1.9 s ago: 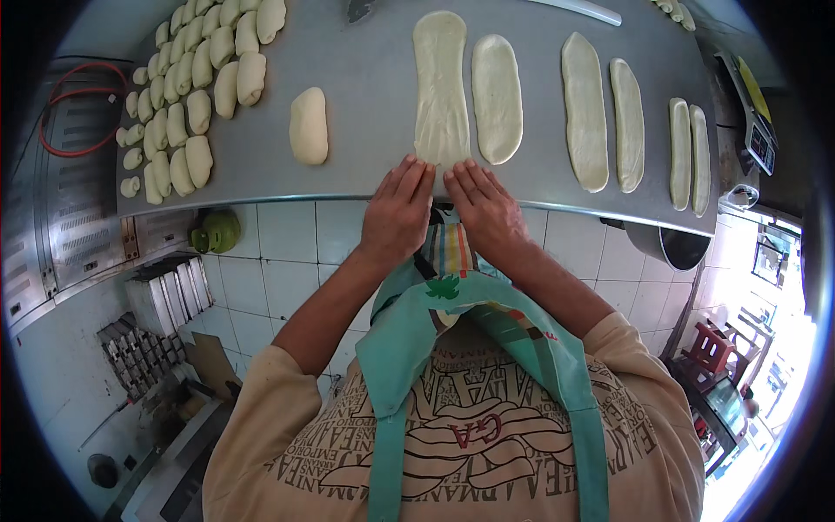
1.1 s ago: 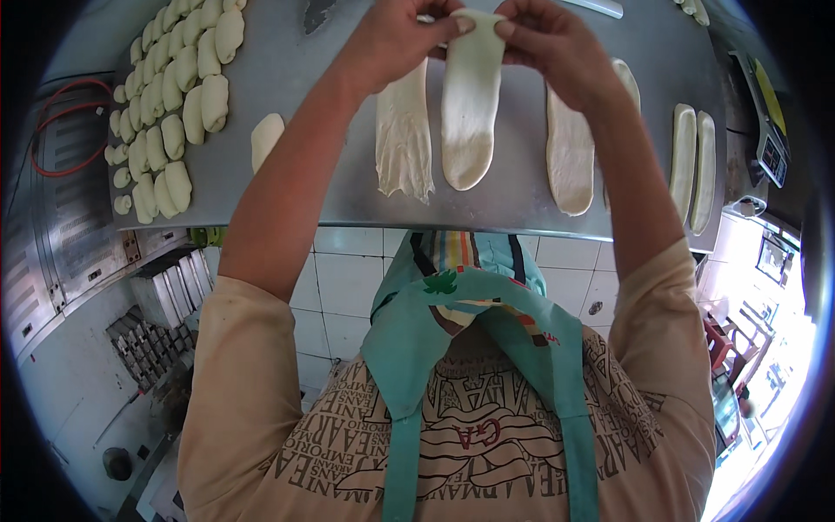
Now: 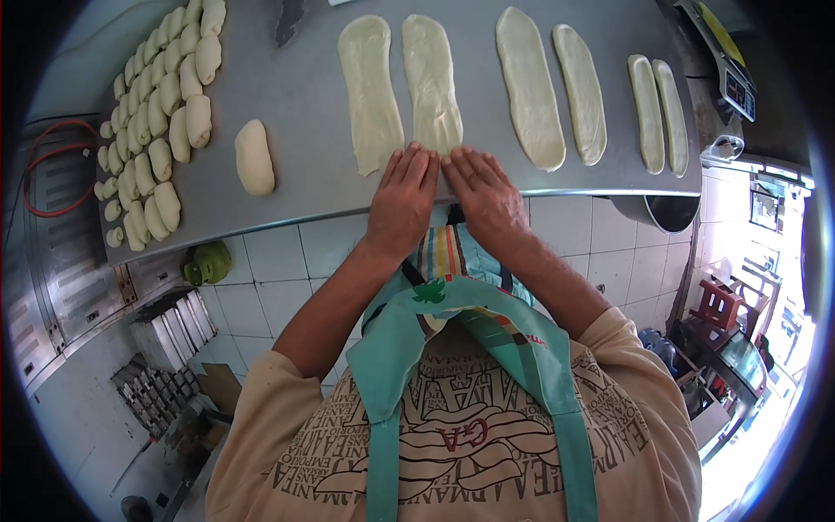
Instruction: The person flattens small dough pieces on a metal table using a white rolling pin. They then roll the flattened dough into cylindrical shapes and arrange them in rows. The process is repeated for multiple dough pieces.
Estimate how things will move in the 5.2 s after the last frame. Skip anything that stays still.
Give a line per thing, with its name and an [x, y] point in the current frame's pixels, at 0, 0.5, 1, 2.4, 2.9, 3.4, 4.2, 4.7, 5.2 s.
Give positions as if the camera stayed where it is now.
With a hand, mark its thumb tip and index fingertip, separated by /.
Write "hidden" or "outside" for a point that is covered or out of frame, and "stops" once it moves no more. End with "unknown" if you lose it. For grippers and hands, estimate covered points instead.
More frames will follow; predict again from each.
short pale dough strip: [432, 86] [459, 86] stops
long pale dough strip: [530, 89] [527, 91] [559, 48] [486, 77] stops
medium pale dough strip: [582, 95] [582, 95] [582, 95] [582, 95] [589, 86] outside [540, 84] stops
long pale dough strip: [646, 114] [646, 114] [646, 114] [646, 114] [646, 114] [646, 114] [646, 114] [646, 114] [713, 101]
left hand: [422, 183]/[435, 156] [492, 31]/[484, 11] outside [520, 127]/[528, 96] [569, 35]/[557, 30] outside [531, 173]/[545, 146] [610, 90]/[609, 69] [668, 39]/[655, 31]
right hand: [467, 190]/[452, 160] [507, 27]/[511, 11] outside [572, 94]/[562, 75] [586, 35]/[572, 28] outside [564, 171]/[551, 144] [640, 63]/[637, 51] [685, 48]/[675, 43]

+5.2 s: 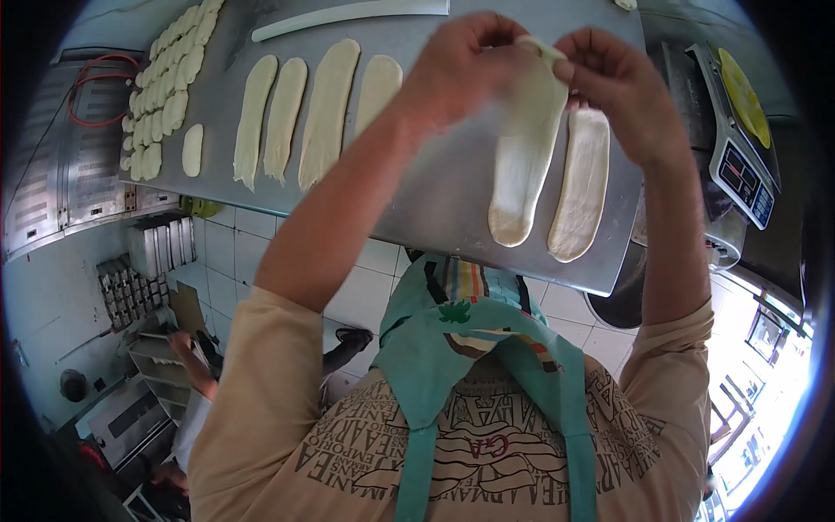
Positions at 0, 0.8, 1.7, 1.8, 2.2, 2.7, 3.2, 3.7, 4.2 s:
long pale dough strip: [527, 144] [443, 118] [443, 101] stops
wide pale dough strip: [581, 183] [581, 183] [583, 183] [581, 187] [612, 170] [527, 96] [513, 142] [509, 150] [507, 149]
left hand: [531, 54]/[527, 47] [421, 201]/[435, 181] [570, 113]/[572, 88] [581, 115]/[579, 94] [624, 70]/[612, 66] [505, 151]/[515, 130] [478, 225]/[497, 206] [464, 250]/[481, 229] [495, 96]/[498, 72]
right hand: [559, 65]/[551, 59] [458, 210]/[450, 180] [595, 108]/[598, 101] [594, 117]/[597, 108] [649, 92]/[633, 71] [549, 159]/[539, 134] [510, 236]/[509, 205] [512, 263]/[508, 236] [539, 94]/[541, 77]

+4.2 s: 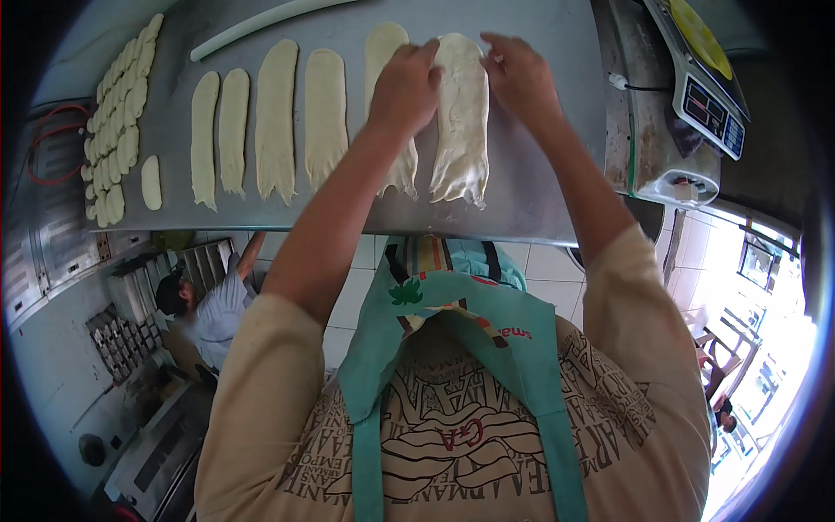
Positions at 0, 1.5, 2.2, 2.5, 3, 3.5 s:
wide pale dough strip: [461, 120] [462, 130] [463, 136] [462, 143] [463, 140] [458, 156]
left hand: [439, 69]/[438, 45] [442, 70]/[450, 61] [431, 87]/[433, 81] [427, 106]/[431, 94] [441, 120]/[448, 106] [441, 156]/[449, 125]
right hand: [484, 59]/[483, 43] [481, 77]/[479, 69] [497, 103]/[496, 99] [495, 133]/[491, 120] [511, 127]/[493, 117] [476, 164]/[479, 139]

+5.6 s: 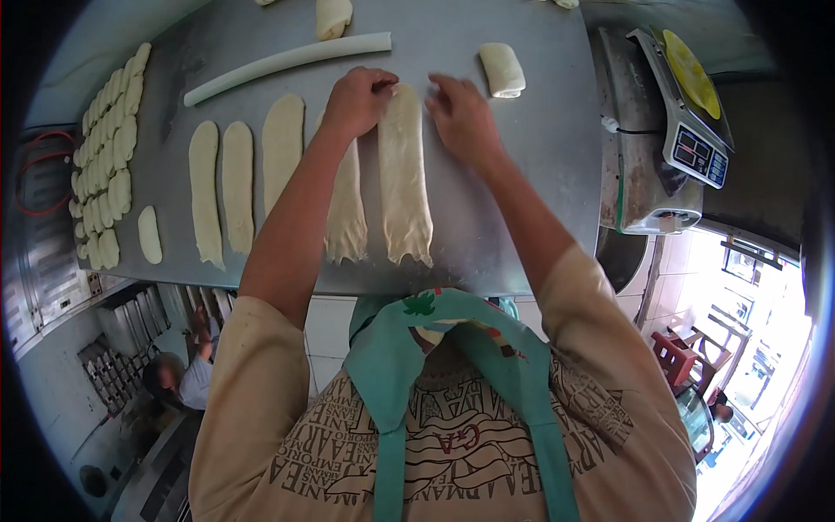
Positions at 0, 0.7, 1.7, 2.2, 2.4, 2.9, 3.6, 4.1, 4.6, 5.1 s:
long pale dough strip: [404, 174] [407, 177] [408, 189] [409, 209] [399, 210] [403, 187] [411, 244] [479, 208] [528, 80] [522, 73]
left hand: [391, 91]/[390, 80] [371, 107]/[375, 91] [379, 165]/[385, 151] [392, 213]/[396, 195] [386, 220]/[390, 196] [388, 194]/[390, 168] [395, 258]/[398, 223] [452, 207]/[448, 164] [483, 82]/[454, 71] [508, 68]/[482, 51]
right hand: [433, 105]/[436, 84] [433, 98]/[423, 88] [443, 160]/[425, 153] [467, 187]/[455, 169] [419, 218]/[417, 187] [425, 195]/[419, 168] [452, 238]/[448, 205] [491, 225]/[488, 176] [550, 79]/[552, 80] [528, 61]/[527, 64]

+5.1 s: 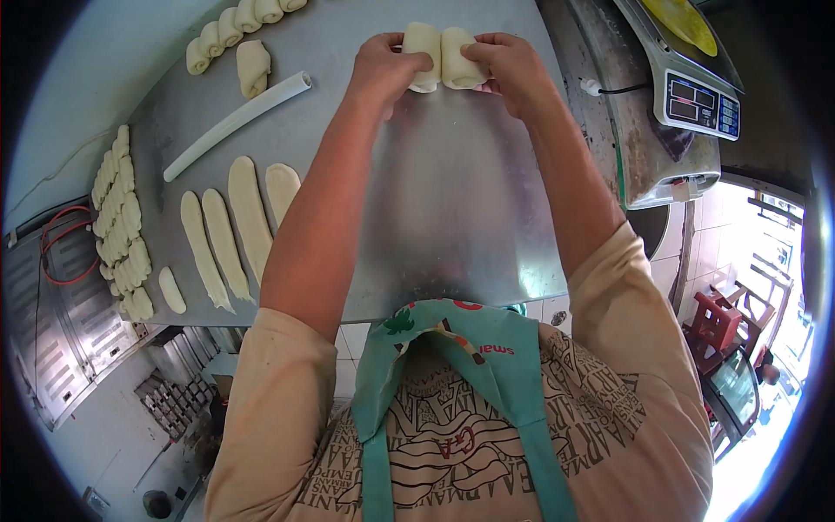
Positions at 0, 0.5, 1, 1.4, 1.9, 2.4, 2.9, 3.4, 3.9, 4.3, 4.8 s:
medium pale dough strip: [283, 193] [283, 193] [283, 193] [283, 193] [283, 193] [297, 242] [307, 237] [308, 222] [299, 238] [298, 253] [300, 264]
left hand: [437, 62]/[412, 48] [419, 88]/[433, 59] [430, 97]/[426, 21] [427, 92]/[428, 21] [280, 160]/[271, 139] [292, 207]/[292, 192] [293, 187]/[291, 167] [292, 158]/[293, 144] [285, 199]/[283, 185] [291, 231]/[288, 215] [295, 241]/[293, 220]
right hand: [457, 45]/[467, 46] [470, 86]/[446, 62] [475, 96]/[453, 34] [464, 91]/[447, 34] [354, 137]/[346, 118] [319, 192]/[306, 186] [309, 176]/[315, 158] [311, 148]/[312, 136] [327, 187]/[317, 171] [330, 217]/[329, 206] [340, 240]/[332, 235]

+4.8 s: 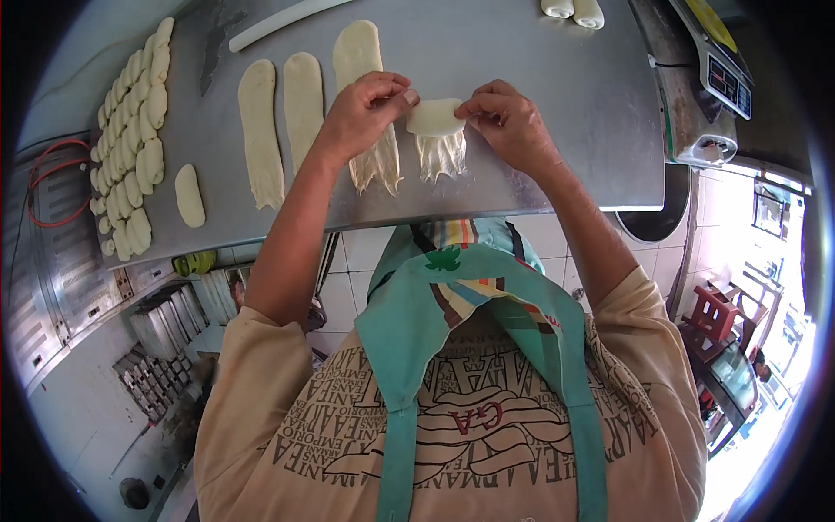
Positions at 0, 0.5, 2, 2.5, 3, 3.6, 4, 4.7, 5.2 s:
long pale dough strip: [359, 65] [359, 65] [359, 65] [359, 65] [371, 110] [372, 112] [371, 118] [369, 111] [362, 120]
medium pale dough strip: [437, 124] [455, 160] outside stops
long pale dough strip: [587, 12] hidden [567, 10] [581, 3] stops
left hand: [415, 113]/[412, 94] [430, 180]/[440, 138] outside [411, 18]/[405, 4] [346, 45]/[350, 35] [343, 54]/[346, 46] [337, 73]/[338, 57] [346, 68]/[353, 55] [339, 119]/[334, 102]
right hand: [471, 119]/[462, 112] [548, 126]/[538, 114] [572, 2]/[576, 0] [528, 17]/[525, 7] [372, 36]/[362, 37] [386, 37]/[378, 35] [388, 58]/[391, 46] [381, 61]/[374, 48] [409, 101]/[395, 84]

